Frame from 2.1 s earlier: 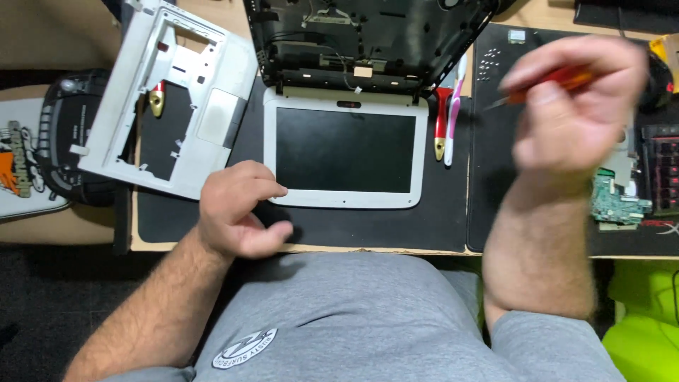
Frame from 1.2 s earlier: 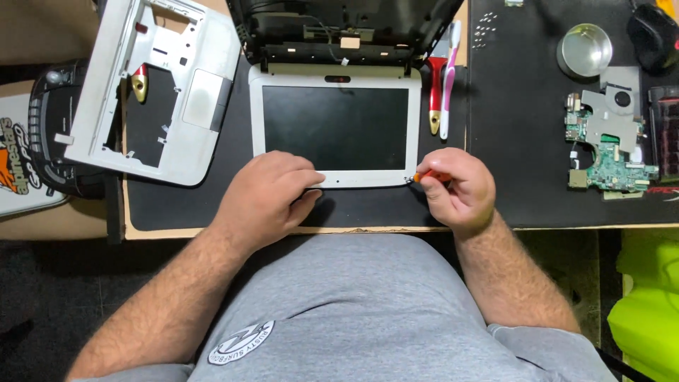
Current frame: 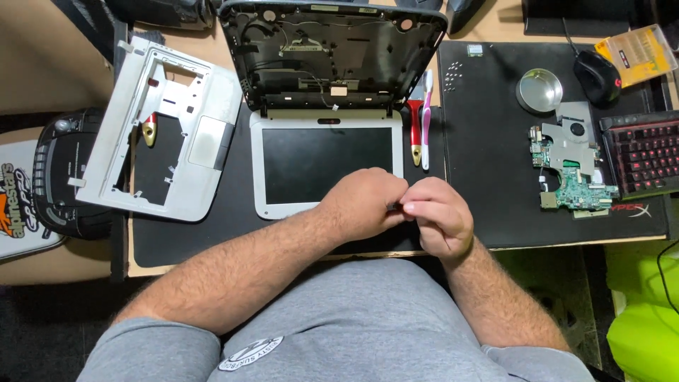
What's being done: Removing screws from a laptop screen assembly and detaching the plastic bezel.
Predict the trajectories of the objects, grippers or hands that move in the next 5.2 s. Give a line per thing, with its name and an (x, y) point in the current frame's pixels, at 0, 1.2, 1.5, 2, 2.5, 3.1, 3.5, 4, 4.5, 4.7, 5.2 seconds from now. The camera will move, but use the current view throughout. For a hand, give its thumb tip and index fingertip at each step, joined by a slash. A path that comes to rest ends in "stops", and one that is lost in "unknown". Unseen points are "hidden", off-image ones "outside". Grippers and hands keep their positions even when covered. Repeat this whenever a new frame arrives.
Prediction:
left hand: (405, 212)/(397, 209) (412, 215)/(405, 204) (413, 216)/(408, 211) (412, 215)/(408, 207) (414, 216)/(413, 205) (411, 213)/(402, 202) (410, 212)/(398, 204) (406, 211)/(396, 201) (394, 208)/(392, 200) stops
right hand: (413, 211)/(404, 206) (410, 220)/(408, 204) (415, 214)/(413, 196) (409, 212)/(412, 204) (410, 214)/(415, 208) (417, 208)/(417, 200) stops

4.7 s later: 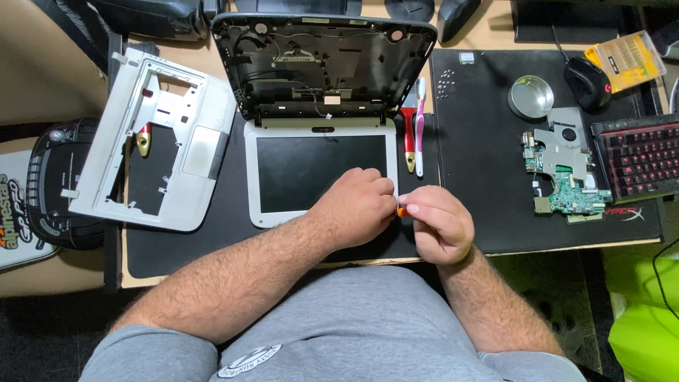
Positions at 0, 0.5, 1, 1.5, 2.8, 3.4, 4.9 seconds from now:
left hand: (388, 215)/(386, 207) (388, 214)/(387, 206) (389, 214)/(387, 207) (389, 210)/(385, 205) (381, 214)/(381, 207) (384, 216)/(385, 207) (375, 225)/(374, 204)
right hand: (412, 215)/(406, 210) (403, 211)/(409, 207) (412, 215)/(409, 211) (420, 216)/(421, 212) (412, 215)/(411, 213) (409, 218)/(408, 215) (409, 215)/(411, 206)

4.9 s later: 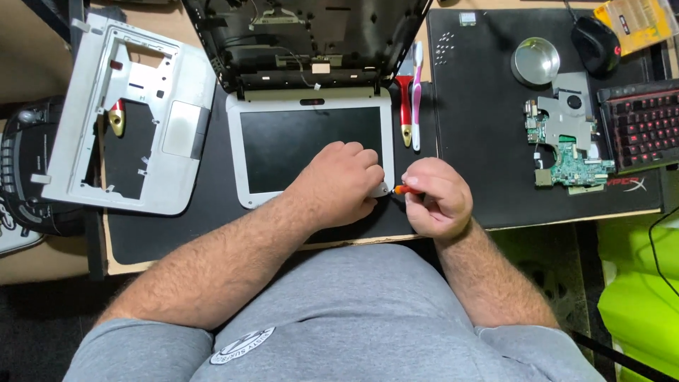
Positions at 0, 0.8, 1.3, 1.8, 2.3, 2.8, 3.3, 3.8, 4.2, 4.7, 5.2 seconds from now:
red and orange screwdriver: (406, 190) (404, 188) (403, 187) (406, 187) (446, 181) (416, 191) (407, 184) (416, 177) (520, 12) (508, 7) (514, 1)
tiny metal screw: (384, 190) hidden hidden hidden hidden (395, 174) (390, 166) (396, 163) hidden hidden hidden
left hand: (370, 202)/(369, 181) (371, 199)/(372, 178) (377, 198)/(378, 181) (382, 195)/(379, 181) (391, 186)/(386, 181) (388, 170)/(390, 178) (381, 162)/(382, 172) (385, 170)/(389, 168) (392, 229)/(395, 213) stops
right hand: (405, 192)/(408, 182) (409, 194)/(412, 185) (407, 191)/(411, 182) (411, 191)/(416, 182) (439, 184)/(453, 180) (393, 177)/(393, 174) (385, 168)/(386, 168) (394, 162)/(396, 162) (507, 12)/(503, 15) (497, 11)/(492, 21) (500, 11)/(500, 3)

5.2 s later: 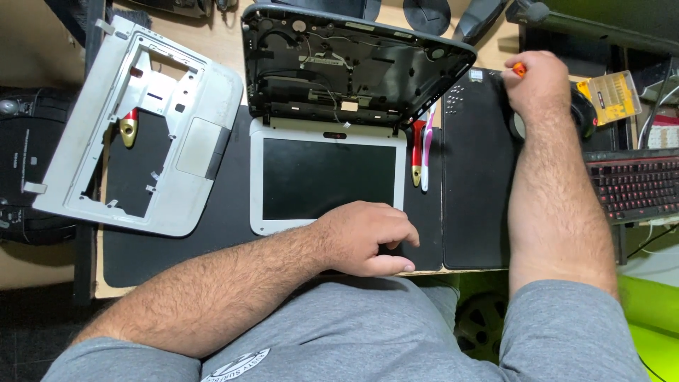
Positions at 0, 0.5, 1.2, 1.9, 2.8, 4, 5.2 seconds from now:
red and orange screwdriver: (520, 69) (495, 143) (278, 226) hidden hidden hidden hidden
left hand: (410, 268)/(413, 249) (398, 279)/(391, 262) (258, 237)/(255, 232) (251, 242)/(243, 239) (257, 236)/(258, 241) (268, 243)/(269, 242) (267, 243)/(261, 242)
right hand: (507, 75)/(507, 68) (474, 144)/(475, 120) (269, 234)/(260, 215) (241, 259)/(228, 247) (258, 266)/(237, 252) (253, 262)/(239, 258) (253, 263)/(236, 250)

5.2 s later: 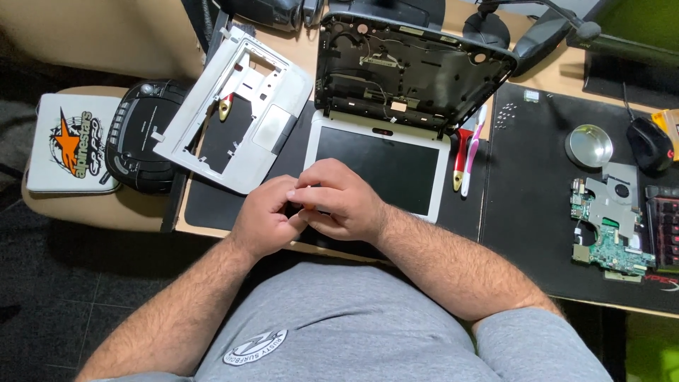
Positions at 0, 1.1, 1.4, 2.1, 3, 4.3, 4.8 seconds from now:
red and orange screwdriver: hidden (308, 199) (297, 197) (320, 188) (317, 192) (314, 196) (311, 194)
right hand: (296, 214)/(286, 198) (304, 205)/(289, 190) (304, 202)/(289, 193) (313, 193)/(304, 178) (311, 195)/(298, 184) (309, 199)/(295, 190) (311, 198)/(295, 183)

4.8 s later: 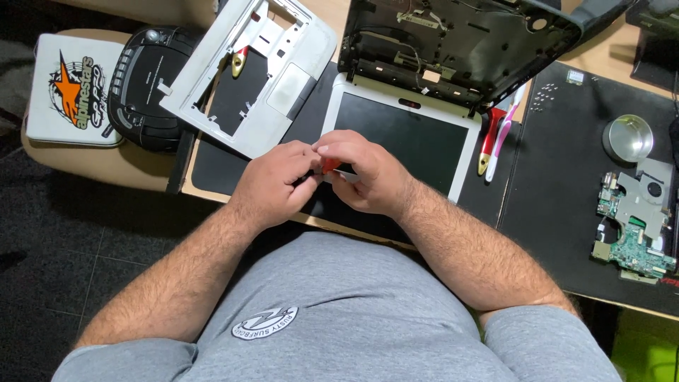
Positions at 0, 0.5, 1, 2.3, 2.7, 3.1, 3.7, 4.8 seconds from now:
red and orange screwdriver: (330, 164) (331, 175) (327, 175) (331, 172) (334, 171) (336, 171) (392, 151) (437, 126)
tiny metal screw: hidden hidden hidden hidden hidden hidden (358, 142) (417, 107)
left hand: (320, 175)/(321, 173) (325, 170)/(315, 176) (323, 170)/(318, 179) (324, 177)/(313, 179) (327, 177)/(312, 177) (321, 176)/(310, 177) (355, 133)/(351, 139) (417, 104)/(403, 116)
right hand: (328, 169)/(314, 151) (332, 171)/(309, 160) (321, 177)/(309, 163) (324, 177)/(310, 161) (324, 175)/(312, 161) (324, 173)/(314, 159) (366, 145)/(366, 134) (412, 112)/(412, 111)

